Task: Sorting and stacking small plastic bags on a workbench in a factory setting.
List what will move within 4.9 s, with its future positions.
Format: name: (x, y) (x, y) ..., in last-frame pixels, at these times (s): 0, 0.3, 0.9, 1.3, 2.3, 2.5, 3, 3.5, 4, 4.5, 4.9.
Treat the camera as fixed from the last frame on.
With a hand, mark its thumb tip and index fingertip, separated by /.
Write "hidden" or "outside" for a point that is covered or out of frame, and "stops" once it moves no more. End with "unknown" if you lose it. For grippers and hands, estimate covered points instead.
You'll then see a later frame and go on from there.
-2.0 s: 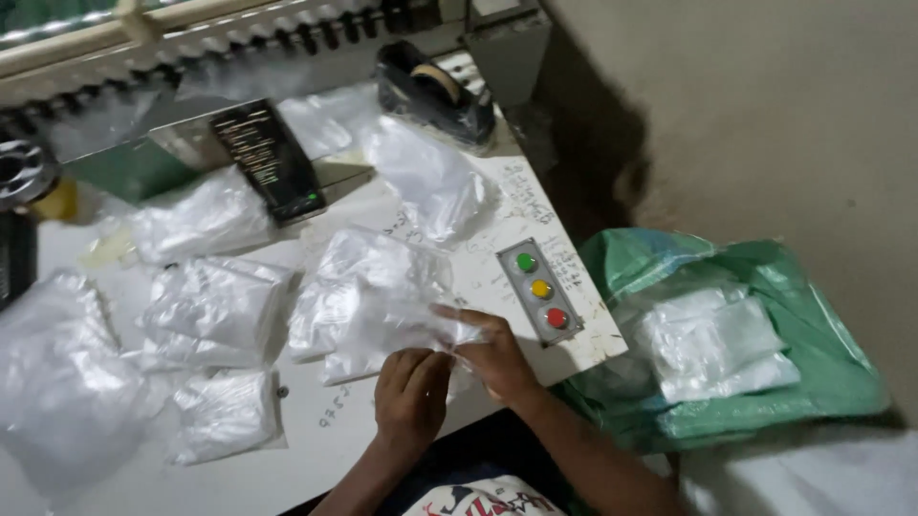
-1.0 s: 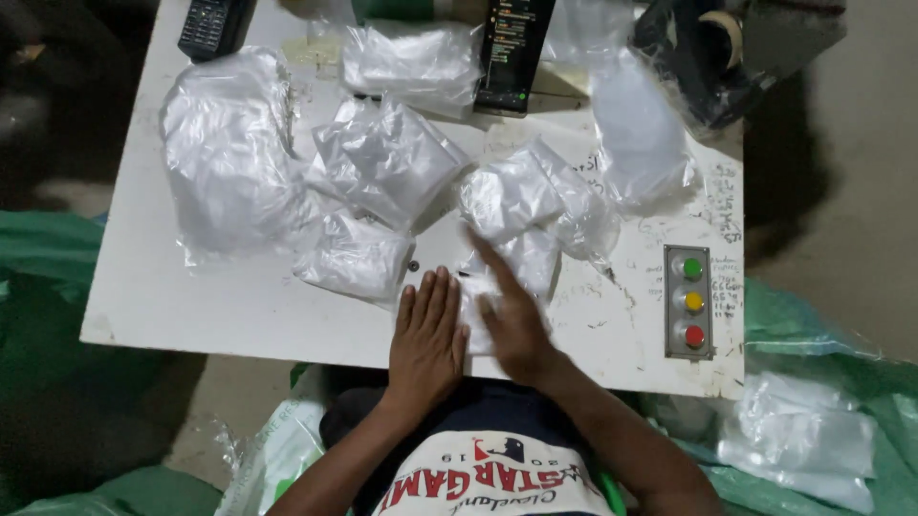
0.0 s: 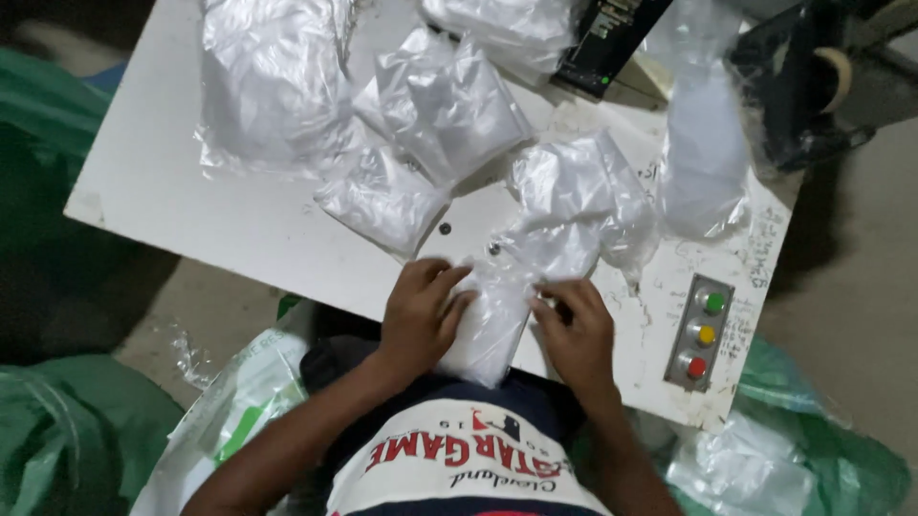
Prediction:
wrapped packet of folded plastic bags: (491, 324) (484, 336) (490, 315) (481, 330) (454, 278) (472, 259) (498, 258) (492, 282) (429, 185) stops
bundle of clear plastic bags: (704, 151) (704, 151) (704, 151) (704, 151) (704, 151) (704, 151) (704, 151) (704, 151) (695, 151) (701, 243) (601, 366)
left hand: (472, 289)/(469, 265) (479, 302)/(479, 286) (470, 309)/(466, 275) (471, 295)/(468, 282) (454, 283)/(449, 283) (461, 280)/(457, 260) (513, 287)/(513, 273) (489, 250)/(492, 264) (391, 204)/(372, 168) (509, 301)/(499, 244) (534, 300)/(575, 300)
right hand: (532, 297)/(536, 285) (513, 299)/(508, 291) (523, 308)/(531, 289) (492, 297)/(488, 280) (845, 176)/(780, 159) (900, 86)/(834, 128) (778, 205)/(774, 208) (526, 264)/(525, 280) (683, 145)/(747, 126) (680, 288)/(682, 264) (601, 316)/(569, 303)

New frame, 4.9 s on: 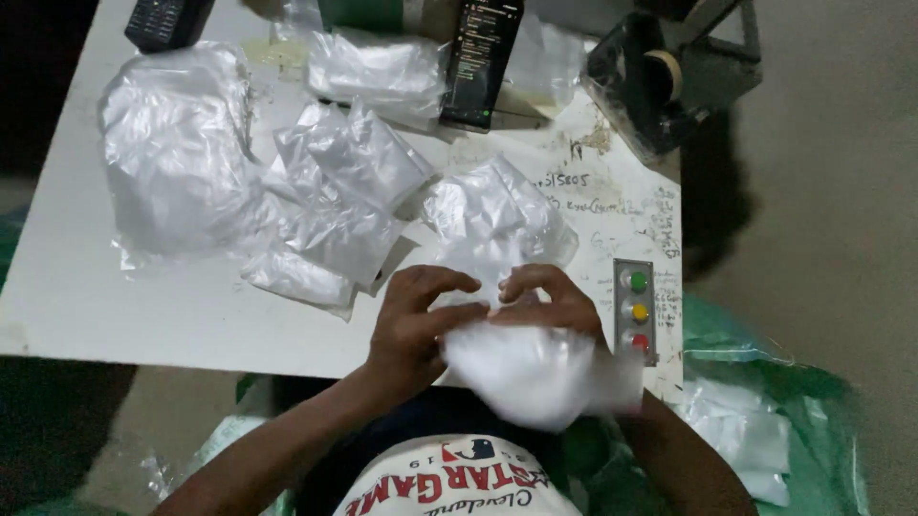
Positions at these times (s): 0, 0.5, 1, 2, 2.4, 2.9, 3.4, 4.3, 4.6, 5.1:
bundle of clear plastic bags: (528, 365) (438, 299) (428, 332) (480, 356) (515, 336) (512, 344) (487, 336) (464, 290) (447, 337) (503, 350)
single clear plastic wrapper bag: hidden hidden hidden (213, 194) (460, 334) (451, 333) (477, 301) (464, 290) (447, 337) (503, 350)
left hand: (455, 321)/(487, 311) (404, 325)/(405, 311) (418, 342)/(398, 312) (269, 226)/(277, 222) (414, 301)/(443, 307) (440, 330)/(425, 327) (448, 318)/(463, 294) (509, 358)/(512, 339) (464, 364)/(467, 323) (482, 357)/(485, 353)
right hand: (513, 320)/(491, 316) (459, 361)/(485, 292) (445, 336)/(441, 317) (498, 352)/(494, 331) (542, 359)/(531, 327) (524, 349)/(520, 319) (501, 345)/(483, 323) (511, 320)/(484, 324) (508, 347)/(510, 302) (513, 359)/(523, 306)

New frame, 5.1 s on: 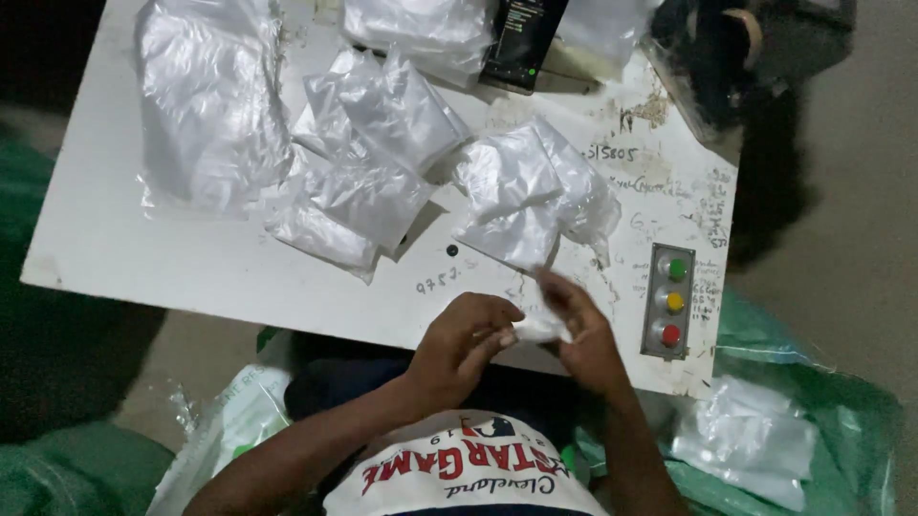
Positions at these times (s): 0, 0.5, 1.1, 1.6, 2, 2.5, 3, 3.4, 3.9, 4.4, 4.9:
bundle of clear plastic bags: (528, 324) (473, 326) (472, 340) (449, 298) (445, 264) (457, 250) (460, 268) (467, 272) (455, 160) stops
single clear plastic wrapper bag: (528, 324) (473, 326) (472, 340) (449, 298) (445, 264) (457, 250) (460, 268) (467, 272) (455, 160) stops
left hand: (506, 330)/(509, 325) (465, 291)/(462, 270) (467, 321)/(463, 294) (446, 297)/(440, 296) (443, 296)/(444, 275) (464, 288)/(461, 273) (481, 293)/(483, 283) (481, 284)/(483, 284) (347, 158)/(330, 114) outside outside
right hand: (537, 334)/(552, 281) (488, 296)/(492, 272) (491, 318)/(502, 333) (650, 200)/(633, 187) (778, 52)/(769, 69) (799, 86)/(791, 93) (725, 177)/(723, 180) (489, 281)/(502, 287) (475, 206)/(475, 175) outside/(660, 17) (572, 2)/outside

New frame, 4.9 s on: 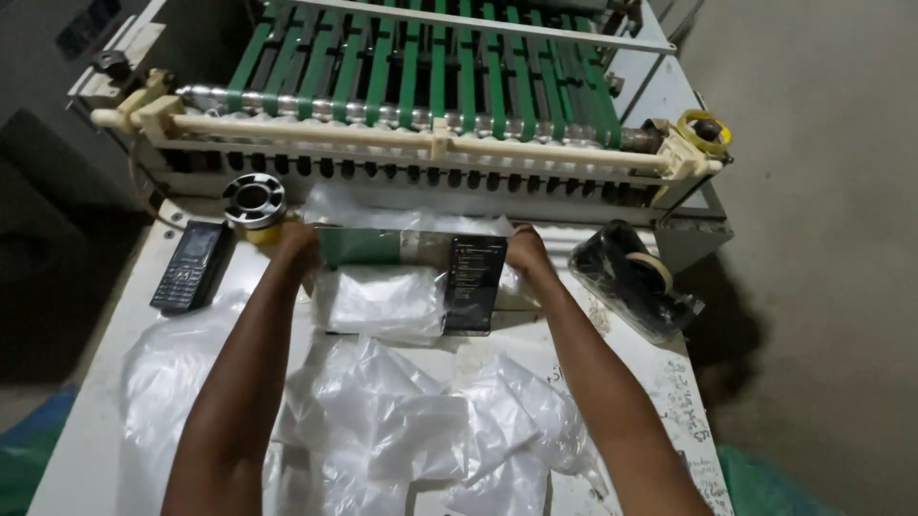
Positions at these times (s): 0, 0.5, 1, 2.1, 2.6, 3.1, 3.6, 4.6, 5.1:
bundle of clear plastic bags: (337, 212) (230, 273) outside outside (497, 512) outside outside outside outside
bundle of clear plastic bags: (491, 229) (575, 324) (598, 346) stops
wrapped packet of folded plastic bags: (499, 423) (499, 423) (501, 379) stops
wrapped packet of folded plastic bags: (502, 487) (502, 487) (522, 424) (527, 417) stops
crinkled clear plastic bag packet: (556, 423) (556, 423) (547, 360) stops
left hand: (303, 238)/(291, 226) (245, 275)/(207, 265) outside outside outside/(422, 478) outside (223, 446)/(204, 448) outside outside
right hand: (500, 243)/(512, 236) (583, 393)/(575, 343) (506, 453)/(517, 388) outside outside/(504, 503) outside/(548, 512) outside/(563, 507) outside outside

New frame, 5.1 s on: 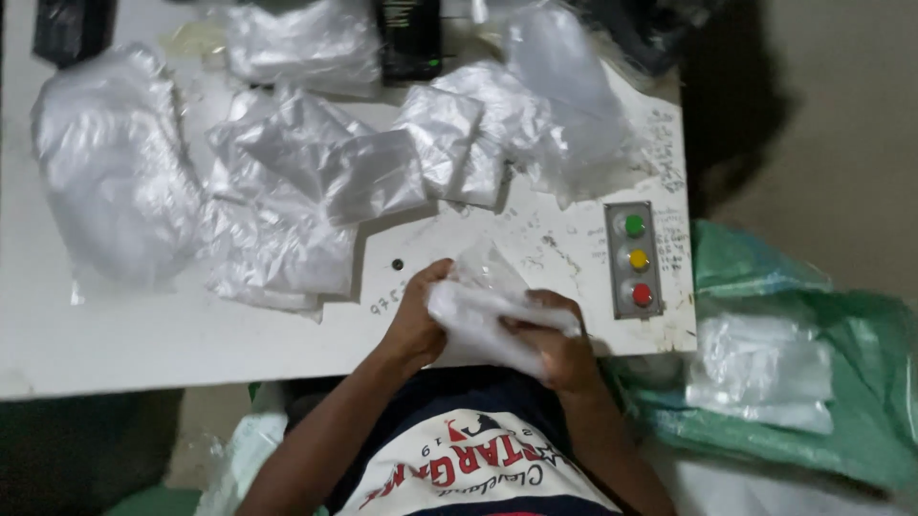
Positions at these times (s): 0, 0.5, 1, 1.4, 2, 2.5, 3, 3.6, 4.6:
bundle of clear plastic bags: (495, 322) (529, 307) (534, 277) (543, 287) (527, 242) (502, 243) (442, 307) (466, 289) (453, 315)
single clear plastic wrapper bag: (485, 280) (472, 253) (519, 259) (531, 211) (512, 211) (502, 243) (442, 307) (473, 288) (453, 315)
left hand: (470, 289)/(454, 291) (466, 273)/(450, 258) (475, 263)/(480, 248) (501, 276)/(515, 267) (516, 297)/(525, 295) (520, 337)/(529, 335) (428, 298)/(442, 257) (436, 301)/(428, 263) (443, 295)/(438, 270)
right hand: (508, 340)/(513, 315) (526, 310)/(533, 286) (538, 293)/(548, 268) (546, 269)/(536, 260) (537, 263)/(532, 255) (543, 274)/(527, 273) (474, 276)/(454, 284) (375, 330)/(380, 249) (463, 290)/(472, 267)

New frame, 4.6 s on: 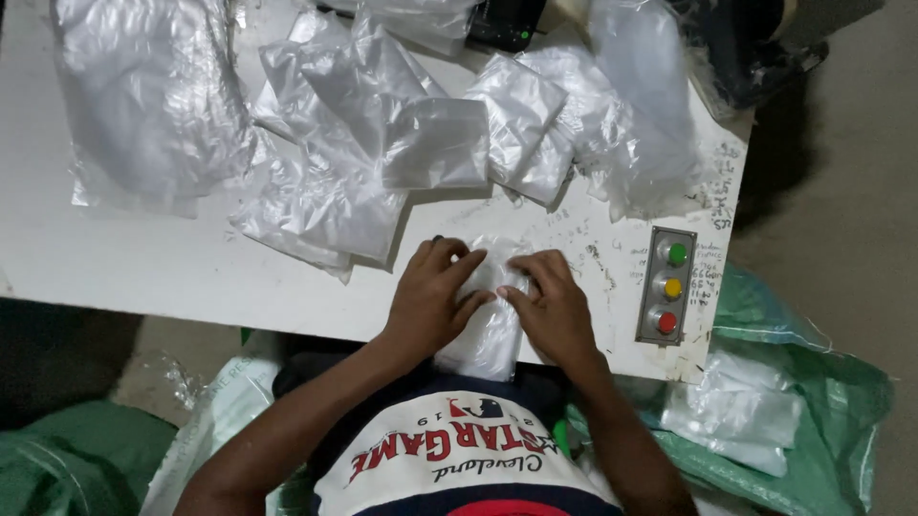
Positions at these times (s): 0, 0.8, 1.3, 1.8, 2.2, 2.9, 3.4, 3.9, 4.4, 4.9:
bundle of clear plastic bags: (485, 311) (459, 323) (441, 257) (490, 261) (499, 302) (330, 147) stops
bundle of clear plastic bags: (643, 103) (643, 103) (643, 103) (643, 103) (643, 103) (633, 112) (669, 208) (568, 319) (496, 262) (484, 281)
single clear plastic wrapper bag: (485, 311) (459, 323) (441, 257) (490, 261) (499, 302) (330, 147) stops
left hand: (482, 290)/(483, 264) (460, 296)/(446, 304) (432, 272)/(427, 266) (506, 286)/(504, 282) (501, 274)/(500, 278) (305, 228)/(286, 204) (426, 250)/(430, 220) (552, 283)/(555, 271) (463, 259)/(452, 238) (473, 290)/(460, 270)
right hand: (502, 288)/(515, 266) (568, 259)/(558, 245) (812, 28)/(807, 31) (686, 181)/(682, 178) (506, 272)/(515, 289) (619, 103)/(686, 68) (665, 227)/(668, 204) (572, 300)/(576, 258) (503, 332)/(565, 250) (485, 308)/(494, 279)

